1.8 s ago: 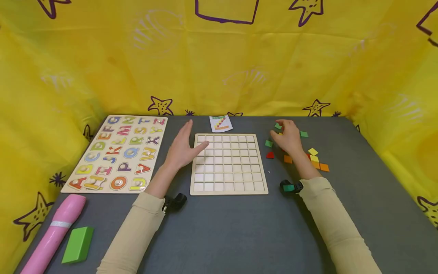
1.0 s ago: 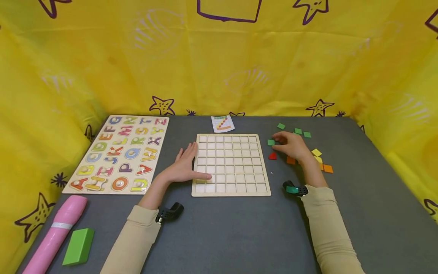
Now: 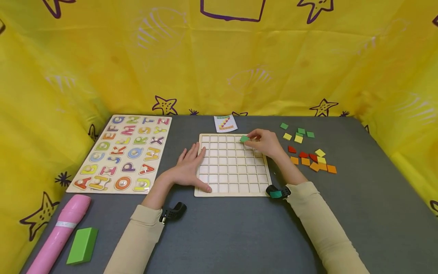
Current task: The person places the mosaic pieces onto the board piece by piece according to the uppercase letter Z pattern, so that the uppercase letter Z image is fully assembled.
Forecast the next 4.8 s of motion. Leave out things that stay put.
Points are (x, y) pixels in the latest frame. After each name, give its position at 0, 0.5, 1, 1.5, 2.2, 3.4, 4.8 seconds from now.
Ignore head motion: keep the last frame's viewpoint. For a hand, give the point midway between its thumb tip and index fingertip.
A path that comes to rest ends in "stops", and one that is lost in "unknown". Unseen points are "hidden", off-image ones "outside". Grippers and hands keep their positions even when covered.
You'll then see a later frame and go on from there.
green square tile: (244, 139) (218, 137) (214, 139) stops
green square tile: (284, 126) (284, 126) (284, 126) (284, 126) hidden (275, 123) (222, 139)
right hand: (245, 140) (217, 138) (213, 138) (217, 136) (268, 124) (276, 125) (222, 139)

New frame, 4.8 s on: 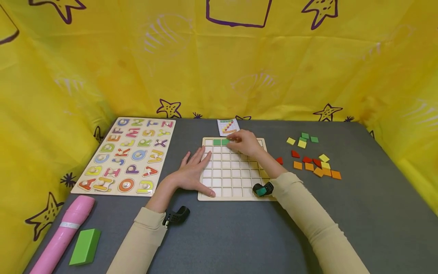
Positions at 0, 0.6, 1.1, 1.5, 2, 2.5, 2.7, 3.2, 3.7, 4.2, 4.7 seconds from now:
green square tile: (303, 139) (303, 139) (302, 140) (301, 141) (302, 140) (300, 141) (297, 137) (270, 134) (243, 139) (234, 142) (234, 143)
right hand: (225, 142) (238, 136) (278, 131) (300, 135) (303, 141) (302, 142) (298, 139) (271, 136) (243, 141) (234, 142) (251, 134)

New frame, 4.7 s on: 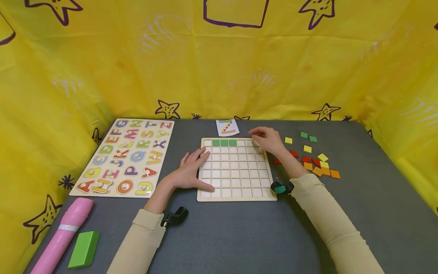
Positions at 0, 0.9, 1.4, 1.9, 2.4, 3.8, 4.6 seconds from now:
green square tile: (304, 135) (298, 136) (293, 134) (266, 135) (242, 142) stops
right hand: (250, 134) (298, 134) (294, 134) (266, 135) (243, 144) (283, 136) (308, 139)

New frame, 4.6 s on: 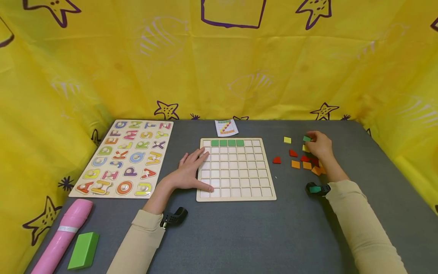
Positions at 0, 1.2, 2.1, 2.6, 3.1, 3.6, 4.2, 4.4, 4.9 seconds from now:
green square tile: (307, 139) (250, 141) stops
red quarter-circle tile: (277, 161) (277, 161) (277, 161) (276, 160) (276, 159) (274, 158) (259, 153) (254, 147) (250, 149)
right hand: (307, 138) (250, 142) (265, 143) (273, 162) (275, 158) (274, 159) (259, 156) (253, 150) (249, 149)

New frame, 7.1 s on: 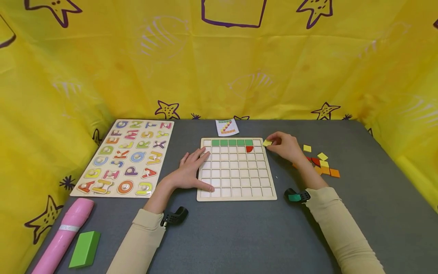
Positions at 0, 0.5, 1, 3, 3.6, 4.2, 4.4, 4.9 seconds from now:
yellow square tile: (268, 143) (244, 148) stops
red quarter-circle tile: (295, 153) (295, 153) (295, 153) (278, 154) (272, 152) (246, 156) (243, 157) (242, 156)
right hand: (266, 144) (243, 150) (241, 150) (279, 155) (272, 154) (246, 158) (243, 159) (241, 156)

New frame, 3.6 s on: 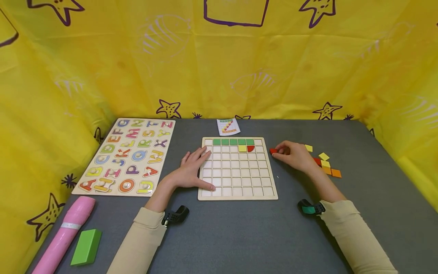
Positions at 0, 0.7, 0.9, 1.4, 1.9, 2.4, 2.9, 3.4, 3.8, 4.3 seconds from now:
red quarter-circle tile: (274, 151) (247, 155) (244, 156) stops
yellow square tile: (309, 148) (309, 148) (309, 148) (309, 148) (309, 148) (309, 148) (308, 148) (295, 147) (291, 147) (274, 146)
right hand: (273, 154) (248, 158) (244, 159) (243, 155) (244, 153) (271, 147) (301, 148) (293, 147) (291, 146) (273, 146)

